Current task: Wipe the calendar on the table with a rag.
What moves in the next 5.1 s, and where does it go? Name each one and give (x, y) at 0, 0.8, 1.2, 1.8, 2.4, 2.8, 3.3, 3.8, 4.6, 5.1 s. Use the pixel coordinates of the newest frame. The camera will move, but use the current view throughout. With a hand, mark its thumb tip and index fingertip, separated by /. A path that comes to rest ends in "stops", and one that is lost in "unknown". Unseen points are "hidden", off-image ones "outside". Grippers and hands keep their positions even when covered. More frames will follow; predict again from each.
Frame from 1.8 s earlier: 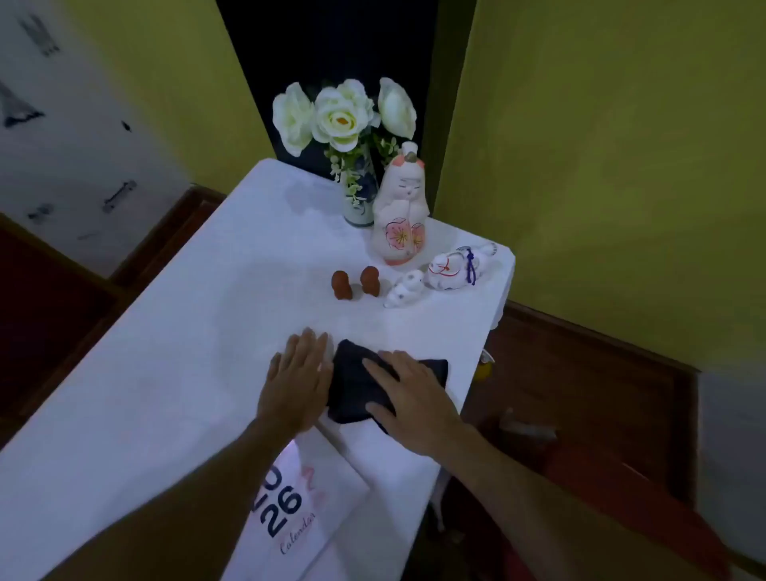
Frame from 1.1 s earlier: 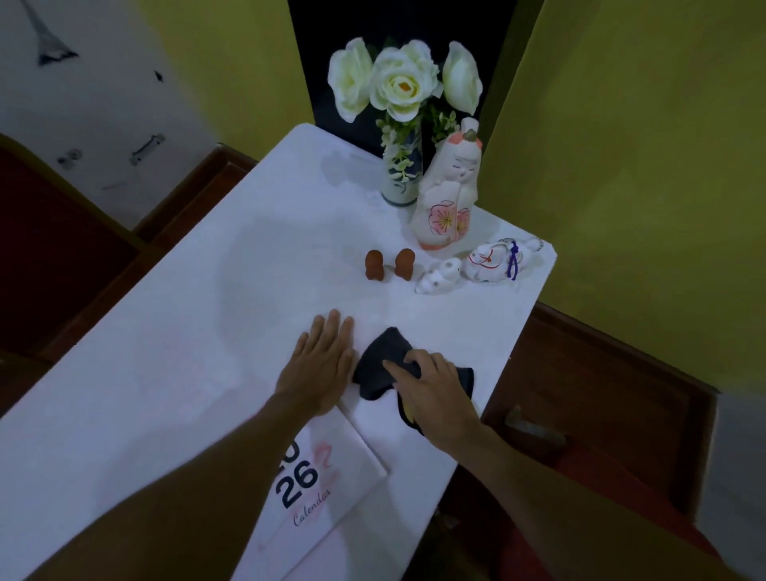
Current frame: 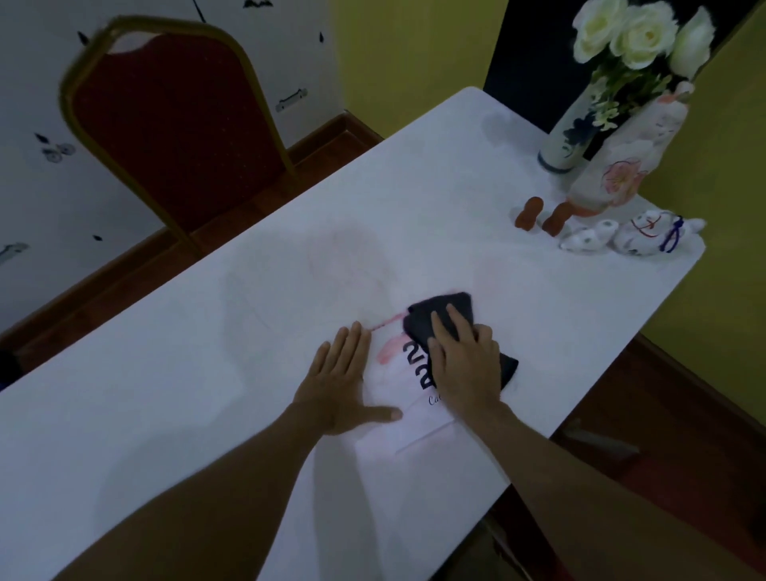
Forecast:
dark gray rag: (452, 340) (427, 357) (425, 366) (409, 378) (425, 379) (426, 400) (454, 363) (427, 358) (399, 381) (414, 395)
left hand: (400, 411)/(362, 328) (395, 421)/(356, 325) (395, 423)/(351, 324) (389, 424)/(353, 326) (388, 425)/(352, 325) (390, 425)/(353, 325) (392, 413)/(352, 323) (376, 388)/(354, 325) (350, 339)/(357, 310) (351, 340)/(358, 312)
right hand: (435, 342)/(438, 317) (422, 367)/(413, 342) (420, 384)/(401, 357) (405, 395)/(381, 379) (414, 395)/(396, 371) (419, 417)/(398, 391) (442, 365)/(436, 338) (414, 358)/(403, 335) (386, 390)/(371, 366) (411, 408)/(385, 382)

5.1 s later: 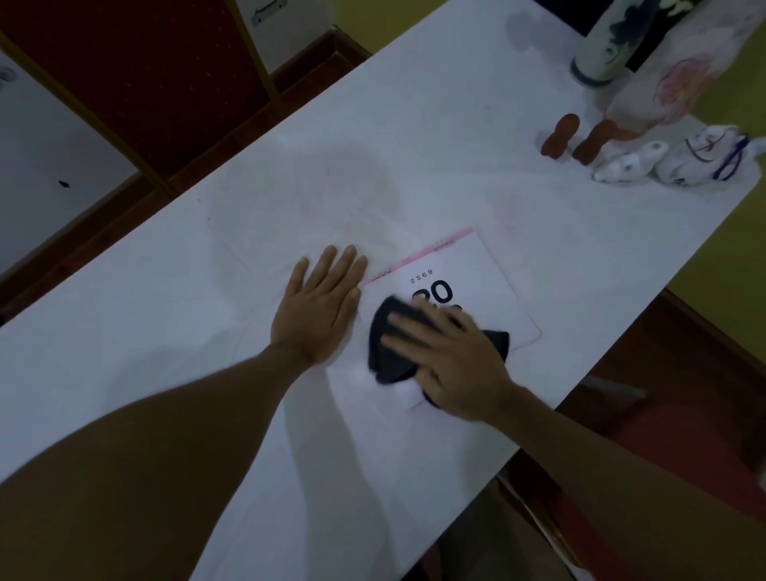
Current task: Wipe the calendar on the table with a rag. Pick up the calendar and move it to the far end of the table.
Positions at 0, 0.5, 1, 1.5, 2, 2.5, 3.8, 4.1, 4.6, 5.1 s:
dark gray rag: (425, 347) (478, 289) (450, 313) (452, 321) (465, 295) (421, 344) (530, 287) (569, 252) (584, 244) (594, 257)
left hand: (352, 288)/(359, 257) (353, 288)/(358, 255) (352, 289)/(358, 254) (352, 289)/(359, 255) (352, 289)/(359, 257) (352, 288)/(359, 255) (478, 278)/(468, 252) (531, 238)/(537, 213) (532, 240)/(537, 208) (445, 280)/(431, 238)
right hand: (422, 361)/(392, 334) (462, 288)/(468, 252) (431, 330)/(427, 288) (443, 336)/(423, 305) (449, 296)/(442, 262) (406, 362)/(380, 343) (527, 297)/(513, 267) (567, 252)/(553, 232) (569, 260)/(567, 228) (499, 298)/(513, 276)

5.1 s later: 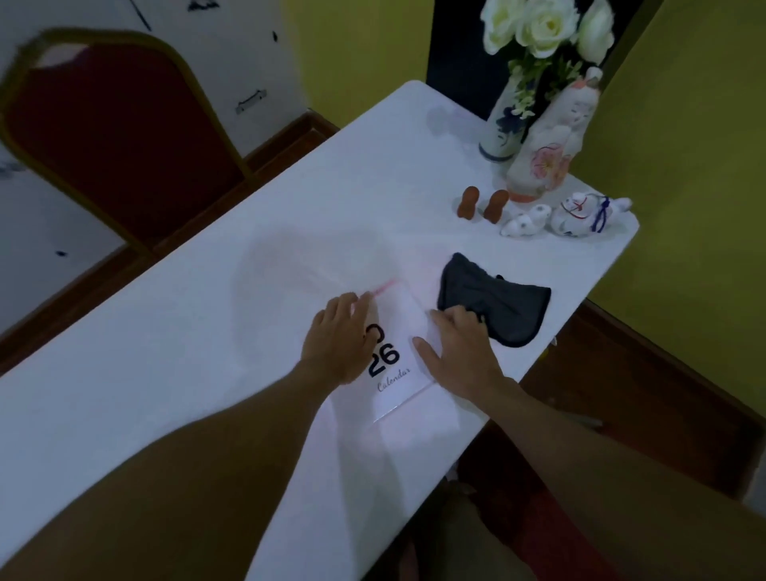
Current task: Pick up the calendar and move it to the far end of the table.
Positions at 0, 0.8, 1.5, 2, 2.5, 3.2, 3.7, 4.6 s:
white 2026 desk calendar: (377, 350) (358, 316) (364, 309) (364, 304) (372, 313) (366, 283) (389, 155) (437, 148)
left hand: (374, 328)/(363, 293) (306, 317)/(282, 299) (313, 318)/(291, 301) (316, 339)/(293, 300) (322, 344)/(320, 323) (316, 314)/(312, 278) (353, 186)/(340, 144) (405, 166)/(392, 145)
right hand: (418, 340)/(434, 321) (407, 329)/(425, 312) (409, 316)/(418, 307) (403, 326)/(411, 303) (409, 331)/(418, 310) (418, 294)/(423, 261) (443, 154)/(448, 157) (485, 144)/(491, 139)

